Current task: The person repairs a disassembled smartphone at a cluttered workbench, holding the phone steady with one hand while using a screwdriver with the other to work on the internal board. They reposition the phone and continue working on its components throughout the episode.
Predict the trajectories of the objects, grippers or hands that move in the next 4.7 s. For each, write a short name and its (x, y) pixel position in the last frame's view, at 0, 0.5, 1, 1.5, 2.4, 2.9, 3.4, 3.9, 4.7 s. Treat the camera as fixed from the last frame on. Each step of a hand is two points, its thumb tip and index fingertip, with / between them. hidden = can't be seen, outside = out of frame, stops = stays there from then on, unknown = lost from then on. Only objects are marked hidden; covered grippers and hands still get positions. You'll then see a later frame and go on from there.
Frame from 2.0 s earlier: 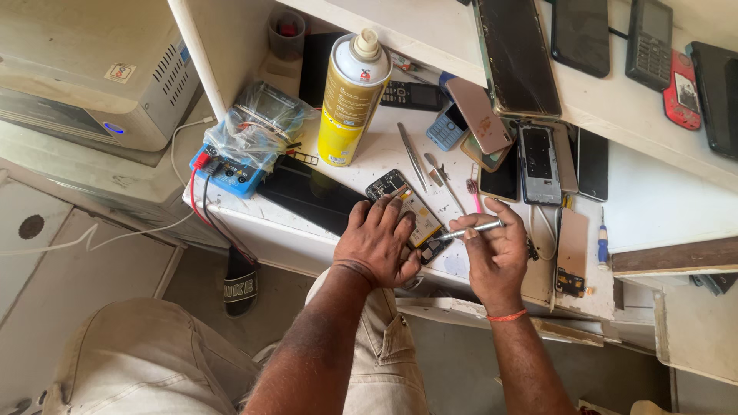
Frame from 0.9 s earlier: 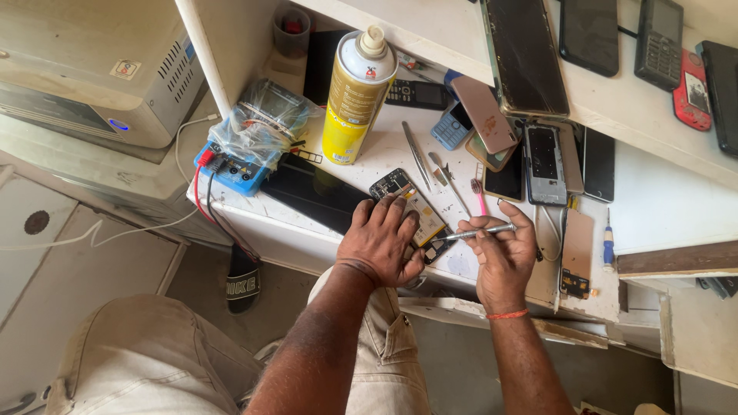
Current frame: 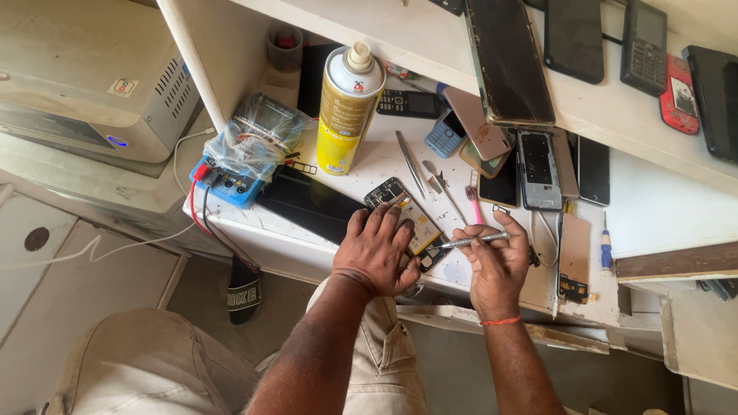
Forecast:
right hand: (476, 242)/(495, 214) (477, 243)/(497, 215) (478, 242)/(499, 215) (476, 241)/(498, 213) (473, 240)/(489, 211) (467, 241)/(480, 211) (464, 241)/(478, 210) (461, 242)/(472, 212) (452, 237)/(461, 214)

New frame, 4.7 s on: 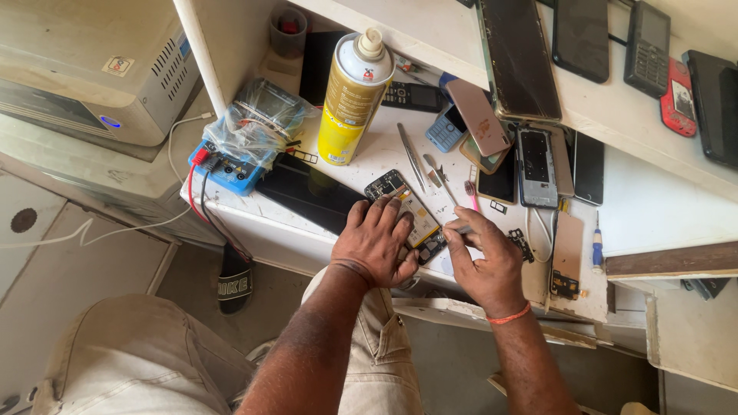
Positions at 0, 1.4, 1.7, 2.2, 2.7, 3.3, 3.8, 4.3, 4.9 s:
silver precision screwdriver: (459, 232) (447, 230) (447, 230) (451, 230) (452, 234) (464, 236) (483, 236) (472, 228) (484, 231)
right hand: (449, 231)/(459, 208) (438, 230)/(449, 217) (441, 228)/(448, 218) (436, 228)/(458, 216) (439, 232)/(460, 219) (449, 237)/(468, 217) (471, 232)/(498, 226) (461, 225)/(484, 224) (474, 227)/(498, 227)

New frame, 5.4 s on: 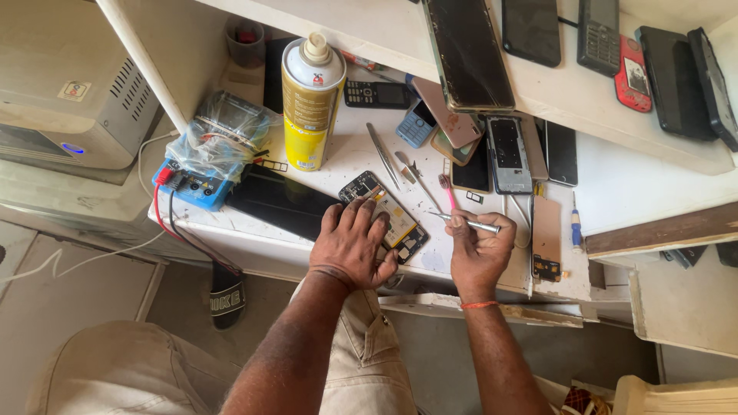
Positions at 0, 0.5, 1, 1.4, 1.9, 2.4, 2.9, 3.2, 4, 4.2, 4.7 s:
silver precision screwdriver: (467, 222) (467, 221) (463, 221) (471, 221) (468, 224) (467, 221) (466, 243) (456, 251) stops
right hand: (457, 220)/(481, 218) (457, 219)/(480, 216) (452, 218)/(474, 213) (462, 217)/(484, 214) (458, 222)/(480, 217) (456, 219)/(477, 214) (463, 242)/(487, 232) (453, 250)/(477, 236) stops

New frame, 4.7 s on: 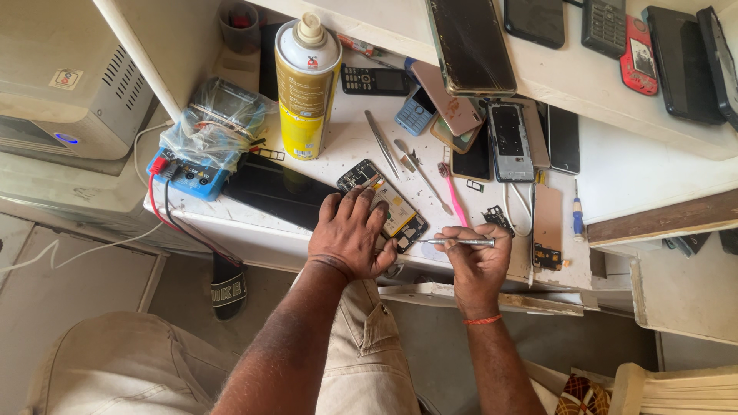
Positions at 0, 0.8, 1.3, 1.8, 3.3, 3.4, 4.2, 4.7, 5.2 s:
left hand: (392, 243)/(379, 202) (392, 244)/(379, 202) (391, 244)/(378, 202) (393, 246)/(377, 203) (391, 222)/(380, 208) (390, 221)/(379, 207) (391, 222)/(379, 207) (393, 225)/(379, 206) (399, 255)/(377, 200)
right hand: (451, 241)/(477, 225) (451, 242)/(477, 228) (454, 243)/(481, 227) (450, 242)/(478, 226) (448, 239)/(475, 220) (448, 240)/(474, 221) (449, 240)/(476, 223) (459, 233)/(491, 218) (448, 238)/(483, 218)

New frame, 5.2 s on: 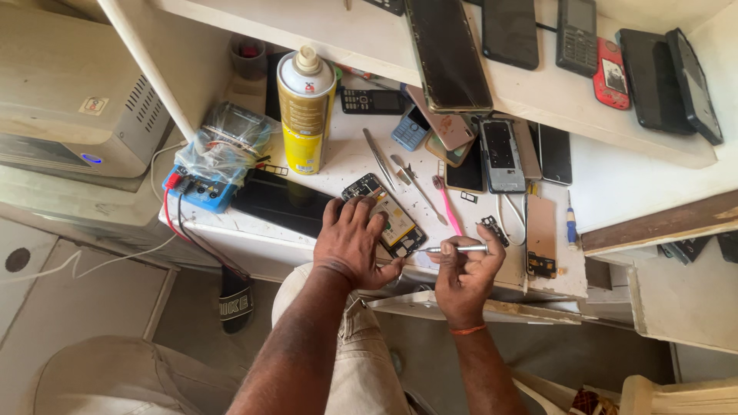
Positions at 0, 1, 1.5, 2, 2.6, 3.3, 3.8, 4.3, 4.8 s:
silver precision screwdriver: (453, 249) (449, 249) (449, 249) (436, 242) (436, 245) (433, 243) (436, 243) (474, 234) (451, 219)
right hand: (446, 248)/(479, 228) (441, 248)/(471, 229) (441, 249)/(471, 229) (424, 245)/(430, 224) (421, 242)/(433, 232) (425, 245)/(428, 225) (429, 241)/(441, 231) (467, 231)/(487, 222) (446, 219)/(462, 209)

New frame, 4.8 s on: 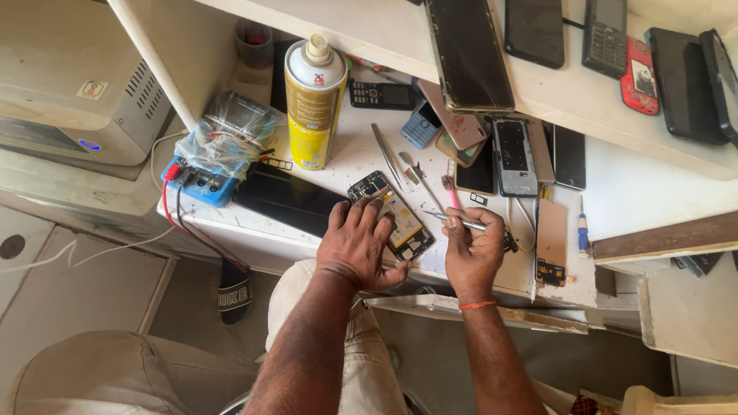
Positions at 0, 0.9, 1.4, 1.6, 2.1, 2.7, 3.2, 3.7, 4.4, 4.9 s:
silver precision screwdriver: (458, 220) (451, 220) (472, 236) (471, 246) (468, 244) (468, 244) (469, 245) (470, 245) (470, 246) (462, 245)
right hand: (453, 220)/(470, 211) (446, 220)/(463, 213) (468, 234)/(490, 223) (471, 242)/(492, 229) (466, 240)/(485, 225) (465, 239)/(484, 225) (467, 239)/(486, 227) (468, 240)/(488, 227) (463, 242)/(488, 228) (451, 241)/(474, 224)

